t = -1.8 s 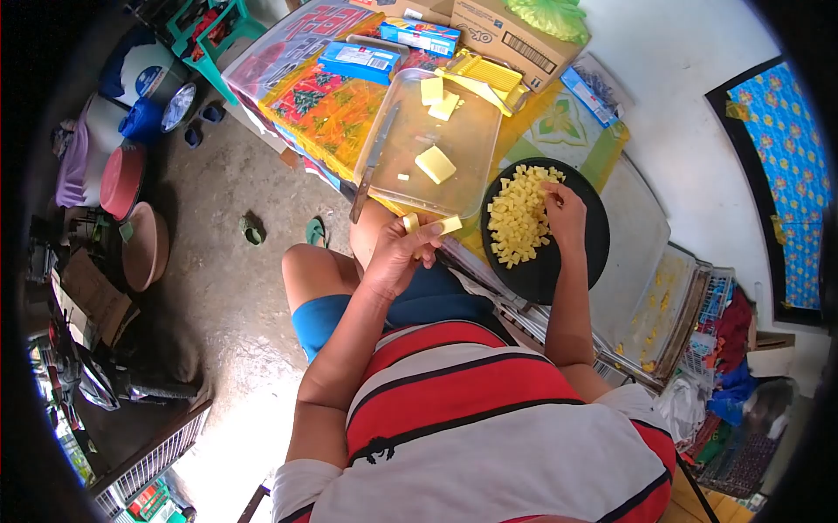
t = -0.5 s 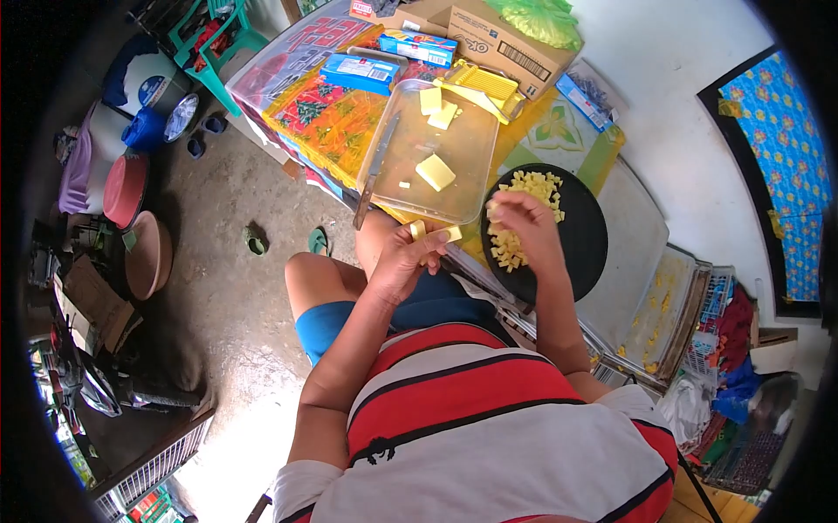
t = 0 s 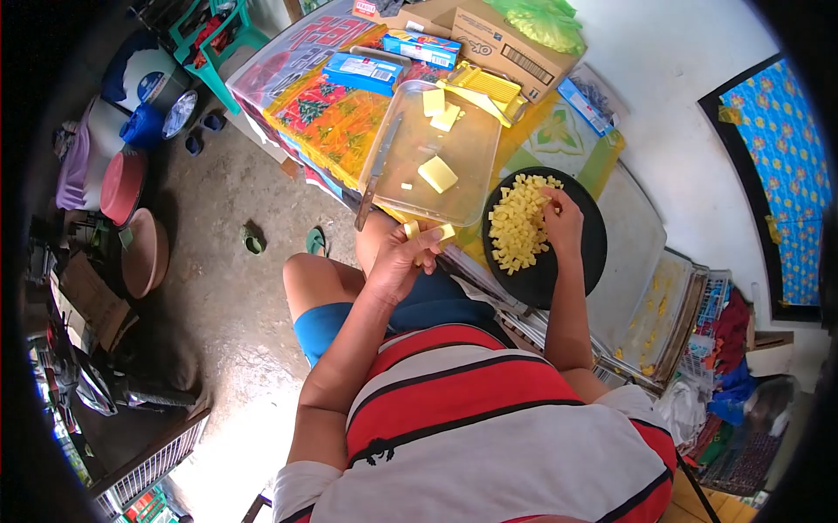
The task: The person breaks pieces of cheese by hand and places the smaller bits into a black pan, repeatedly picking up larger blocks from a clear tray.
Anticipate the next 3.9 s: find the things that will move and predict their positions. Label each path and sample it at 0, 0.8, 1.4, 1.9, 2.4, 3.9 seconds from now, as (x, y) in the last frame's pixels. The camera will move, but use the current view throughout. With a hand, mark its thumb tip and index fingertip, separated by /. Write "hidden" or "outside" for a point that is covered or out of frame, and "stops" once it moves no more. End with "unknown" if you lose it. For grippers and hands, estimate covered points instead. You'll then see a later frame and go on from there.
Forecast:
right hand: (550, 204)/(548, 190) (467, 240)/(461, 218) (473, 238)/(467, 217) (549, 207)/(548, 193) (502, 225)/(498, 211) (548, 214)/(549, 204)

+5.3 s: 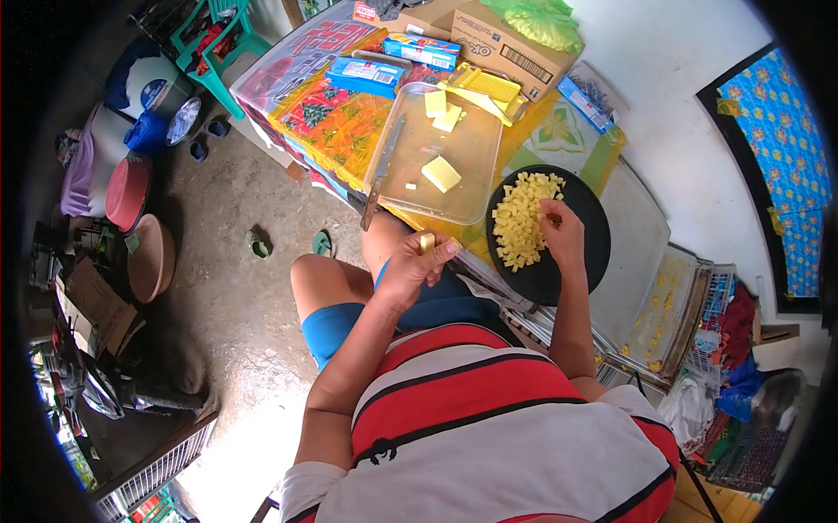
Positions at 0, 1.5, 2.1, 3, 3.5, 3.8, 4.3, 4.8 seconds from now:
thin yellow cheese strip: (427, 243) (431, 245) (431, 241) (434, 242) (444, 242) (452, 236) (446, 231) (443, 225)
left hand: (454, 243)/(450, 249) (458, 249)/(460, 247) (457, 243)/(459, 244) (429, 232)/(439, 217) (444, 237)/(446, 221) (445, 243)/(449, 233) (437, 236)/(443, 226) (435, 232)/(442, 220)
right hand: (545, 219)/(544, 203) (510, 220)/(507, 206) (508, 228)/(511, 209) (549, 215)/(546, 205) (499, 220)/(495, 208) (464, 231)/(457, 218) (493, 221)/(489, 208) (540, 219)/(541, 204)

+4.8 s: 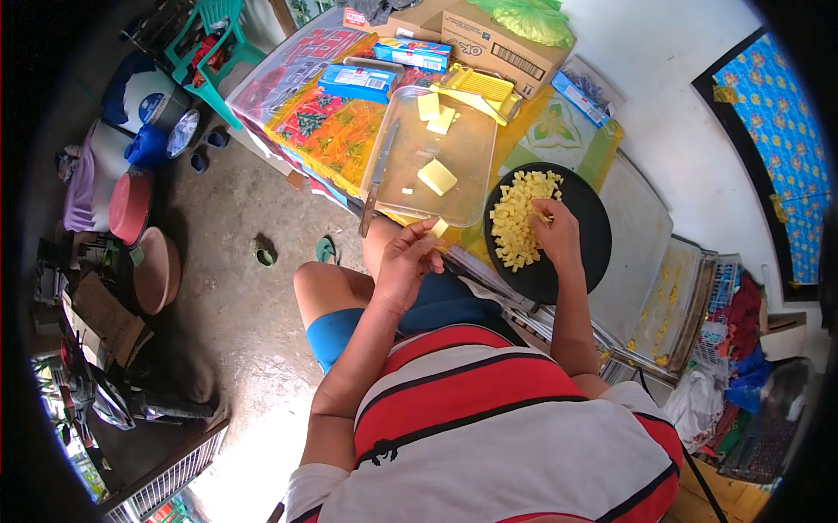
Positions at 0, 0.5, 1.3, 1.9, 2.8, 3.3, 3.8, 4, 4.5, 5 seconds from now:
thin yellow cheese strip: (439, 229) (451, 243) (442, 237) (446, 239) (442, 240) (438, 229) (453, 239) (452, 240) (449, 245) (441, 243)
left hand: (430, 237)/(437, 224) (447, 249)/(450, 237) (433, 242)/(439, 233) (438, 242)/(443, 231) (432, 238)/(440, 233) (431, 237)/(435, 226) (446, 244)/(451, 236) (447, 247)/(453, 238) (442, 247)/(449, 240) (436, 245)/(443, 238)
right hand: (537, 218)/(538, 203) (465, 246)/(459, 228) (511, 217)/(511, 207) (522, 218)/(524, 206) (519, 217)/(518, 206) (555, 216)/(552, 202) (491, 236)/(487, 221) (469, 247)/(463, 231) (469, 249)/(463, 236) (549, 213)/(550, 201)

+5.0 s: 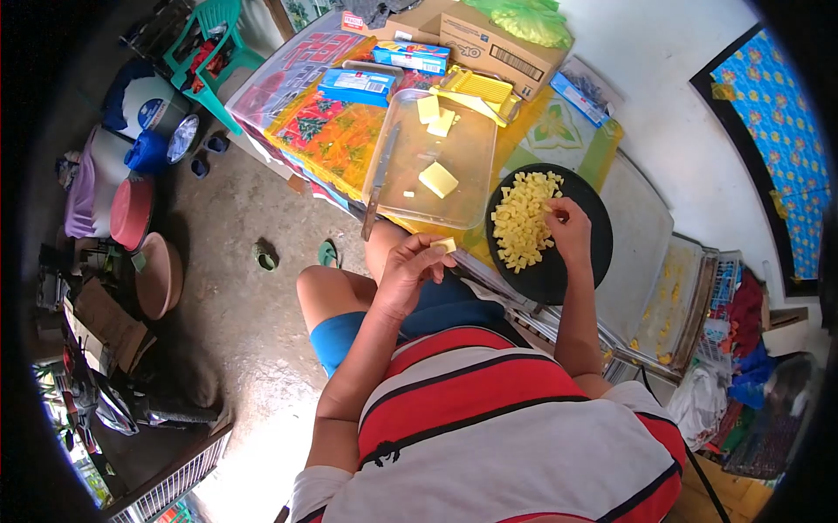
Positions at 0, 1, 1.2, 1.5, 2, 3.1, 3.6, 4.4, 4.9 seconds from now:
right hand: (550, 214)/(551, 202) (468, 251)/(464, 235) (468, 250)/(464, 233) (468, 249)/(464, 233) (468, 247)/(460, 235) (473, 245)/(469, 228) (469, 248)/(464, 231) (549, 211)/(549, 198) (463, 253)/(457, 237)

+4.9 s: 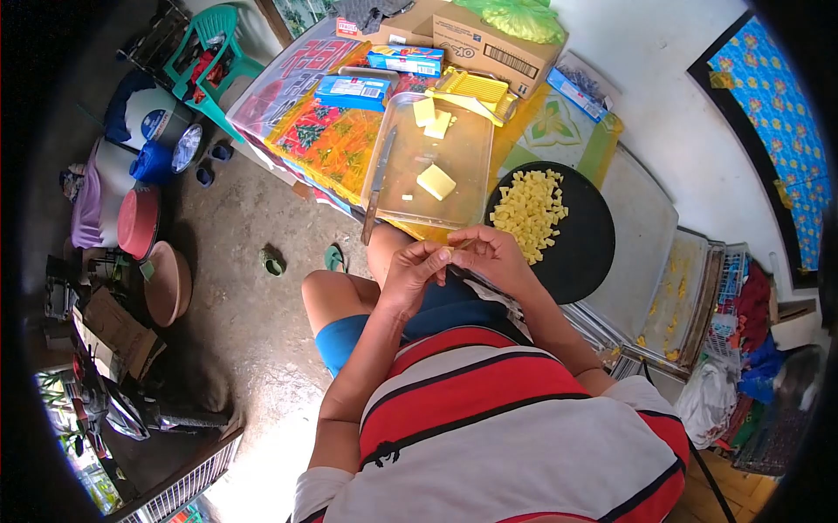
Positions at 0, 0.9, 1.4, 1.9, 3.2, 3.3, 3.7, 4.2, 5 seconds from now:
large yellow cheese block: (436, 182) (436, 182) (436, 182) (436, 182) (436, 182) (436, 182) (431, 180) (440, 185) (439, 207)
left hand: (445, 250)/(448, 253) (435, 244)/(444, 253) (440, 248)/(442, 256) (438, 241)/(453, 251) (430, 239)/(441, 240) (427, 237)/(439, 239) (413, 237)/(425, 239) (411, 210)/(413, 202) (429, 222)/(433, 214)
right hand: (458, 255)/(451, 239) (498, 224)/(491, 216) (555, 208)/(556, 201) (464, 257)/(464, 233) (499, 209)/(498, 189) (469, 215)/(466, 194) (434, 195)/(437, 171) (451, 187)/(437, 177) (445, 218)/(442, 194)

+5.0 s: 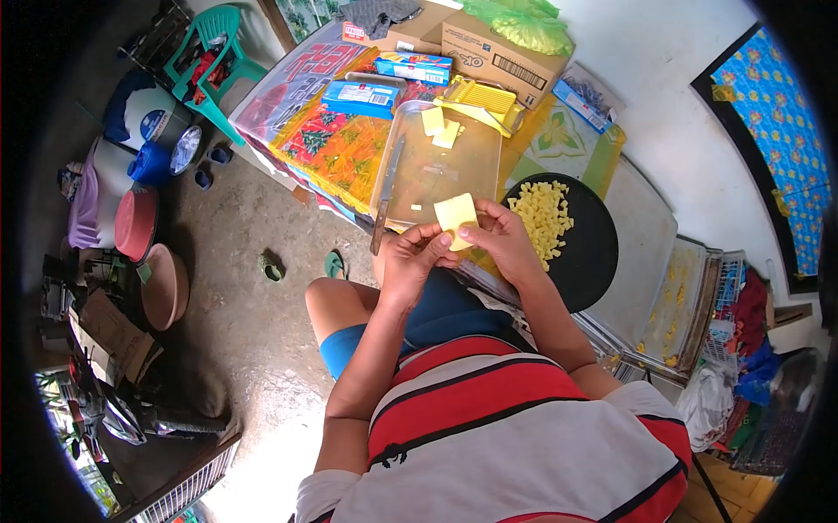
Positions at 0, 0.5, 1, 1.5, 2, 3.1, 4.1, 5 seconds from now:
large yellow cheese block: (457, 221) (456, 222) (457, 227) (458, 230) (449, 244) (452, 233) (448, 196) (452, 198)
narrow yellow cheese piece: hidden hidden hidden hidden hidden hidden (421, 244) (441, 246)
left hand: (445, 235)/(448, 227) (446, 239)/(445, 221) (451, 255)/(450, 225) (454, 262)/(454, 229) (439, 245)/(440, 238) (450, 257)/(447, 228) (420, 237)/(432, 220) (440, 255)/(442, 243)
right hand: (462, 232)/(458, 207) (461, 233)/(463, 198) (465, 245)/(464, 198) (464, 250)/(464, 201) (456, 262)/(452, 212) (460, 249)/(458, 205) (450, 208)/(458, 182) (454, 244)/(443, 224)

